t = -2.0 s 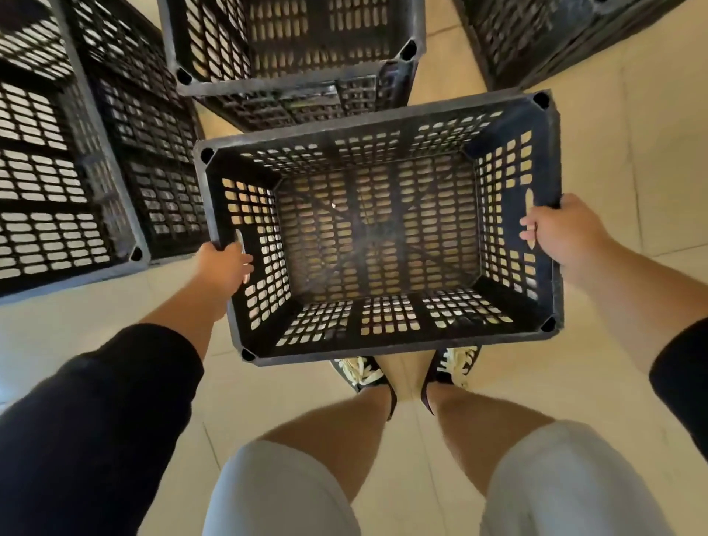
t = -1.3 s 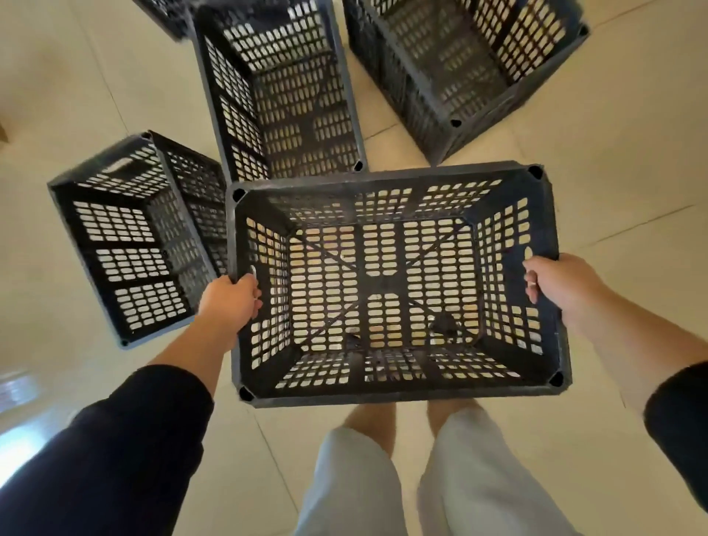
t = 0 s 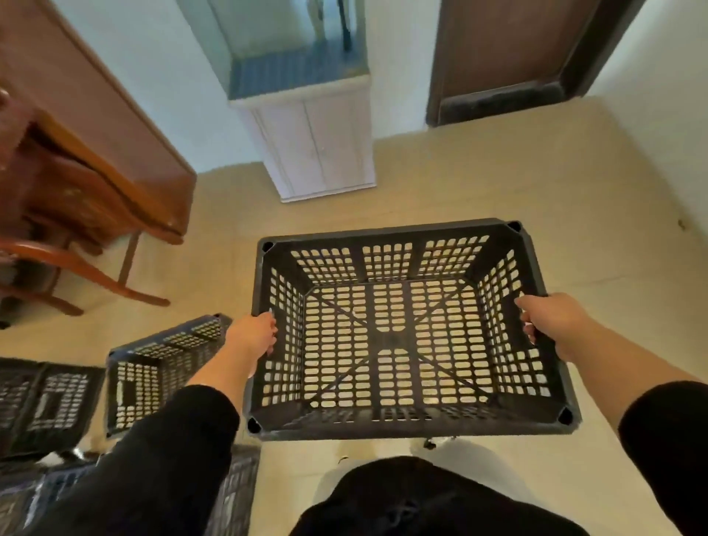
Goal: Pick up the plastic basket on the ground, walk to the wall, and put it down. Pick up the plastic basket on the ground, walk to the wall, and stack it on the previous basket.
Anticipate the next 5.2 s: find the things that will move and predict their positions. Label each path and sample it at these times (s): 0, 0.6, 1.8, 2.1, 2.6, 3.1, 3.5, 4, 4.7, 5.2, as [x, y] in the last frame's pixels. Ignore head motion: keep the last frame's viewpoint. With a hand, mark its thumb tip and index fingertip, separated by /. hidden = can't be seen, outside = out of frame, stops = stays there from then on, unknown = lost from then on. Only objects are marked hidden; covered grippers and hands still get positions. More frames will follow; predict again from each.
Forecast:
black plastic basket: [404, 332] [611, 260] outside outside outside outside outside outside outside outside
left hand: [269, 319]/[276, 329] [488, 191]/[487, 201] outside outside outside outside outside outside outside outside
right hand: [514, 301]/[520, 315] outside outside outside outside outside outside outside outside outside

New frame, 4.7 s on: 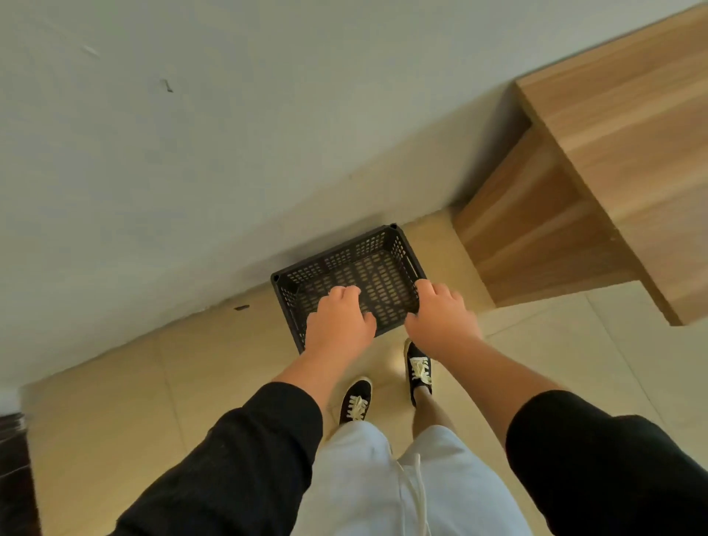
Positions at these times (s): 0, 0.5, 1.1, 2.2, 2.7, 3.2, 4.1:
left hand: [369, 309]/[356, 286] [539, 433]/[529, 381] outside outside outside outside outside
right hand: [409, 310]/[414, 288] [588, 490]/[612, 451] outside outside unknown

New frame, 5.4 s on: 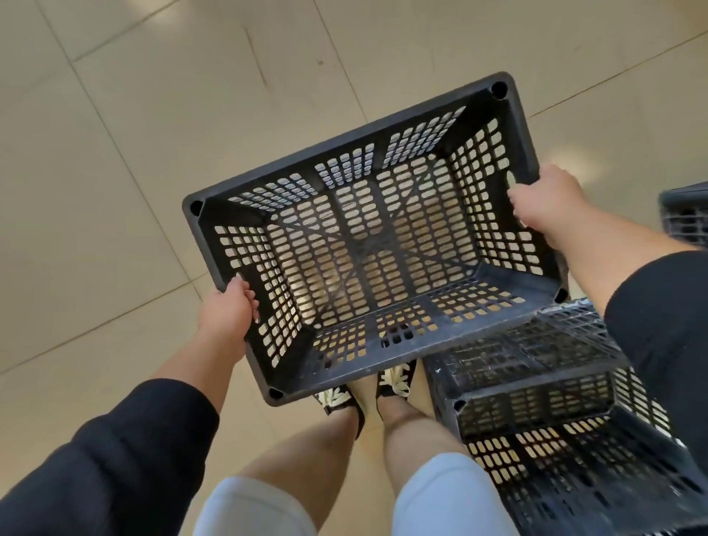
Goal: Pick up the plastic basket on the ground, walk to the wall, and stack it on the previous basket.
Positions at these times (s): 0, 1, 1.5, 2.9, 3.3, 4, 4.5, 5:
black plastic basket: [376, 238] outside hidden outside outside outside outside outside

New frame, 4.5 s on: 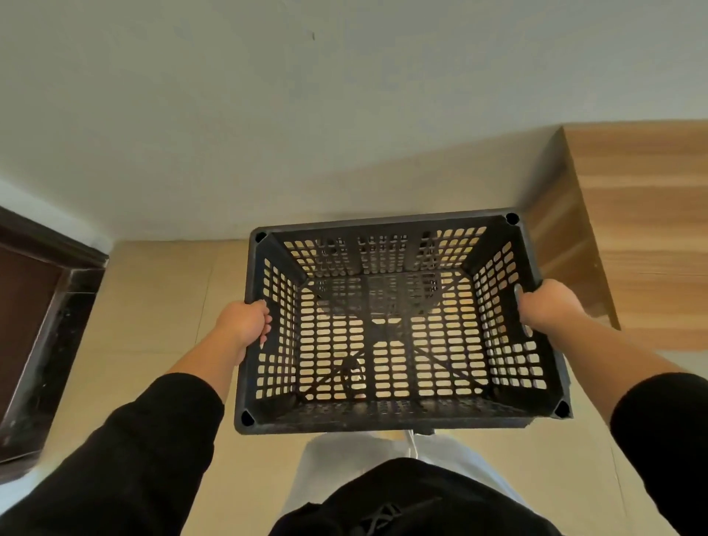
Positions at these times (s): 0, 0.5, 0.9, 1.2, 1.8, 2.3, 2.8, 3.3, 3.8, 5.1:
black plastic basket: [396, 323] [382, 247] [386, 232] [383, 229] [379, 230] [378, 230] [379, 231] [378, 230] [378, 231] [377, 221]
left hand: [262, 304]/[269, 314] [278, 229]/[281, 240] [299, 221]/[301, 230] [308, 222]/[309, 230] [306, 226]/[308, 235] [305, 229]/[306, 237] [306, 228]/[306, 236] [305, 225]/[302, 232] [305, 227]/[302, 234] [380, 215]/[386, 195]
right hand: [519, 291]/[527, 301] [483, 230]/[495, 241] [463, 216]/[472, 226] [458, 222]/[464, 226] [453, 227]/[463, 228] [447, 225]/[453, 229] [453, 228]/[460, 229] [452, 231]/[462, 228] [446, 239]/[451, 233] [433, 241]/[460, 232]

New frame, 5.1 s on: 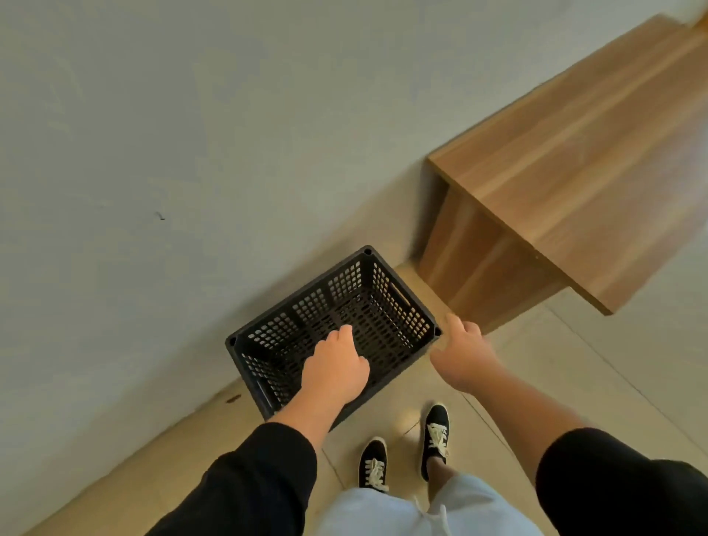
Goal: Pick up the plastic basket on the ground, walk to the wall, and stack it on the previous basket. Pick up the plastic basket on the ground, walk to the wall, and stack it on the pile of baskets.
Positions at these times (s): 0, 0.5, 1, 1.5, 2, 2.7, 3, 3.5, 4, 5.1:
left hand: [361, 353]/[347, 322] [648, 463]/[623, 411] outside outside unknown
right hand: [436, 350]/[445, 318] outside outside unknown

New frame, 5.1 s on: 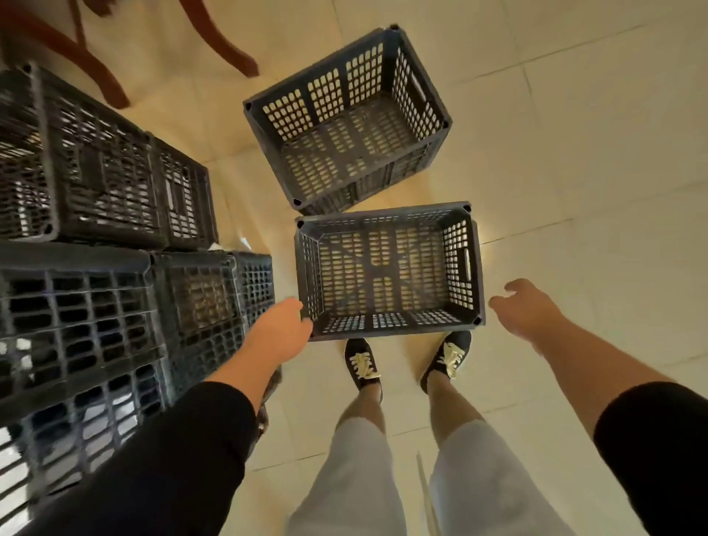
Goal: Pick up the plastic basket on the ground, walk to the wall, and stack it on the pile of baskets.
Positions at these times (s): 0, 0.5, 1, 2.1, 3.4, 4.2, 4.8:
black plastic basket: [387, 271] [387, 271] [389, 267] [687, 293] outside outside outside
left hand: [304, 319]/[296, 308] [303, 284]/[288, 282] [306, 271]/[308, 272] [571, 91]/[556, 110] outside outside outside
right hand: [493, 300]/[508, 289] [470, 275]/[487, 271] [467, 261]/[469, 265] outside outside unknown

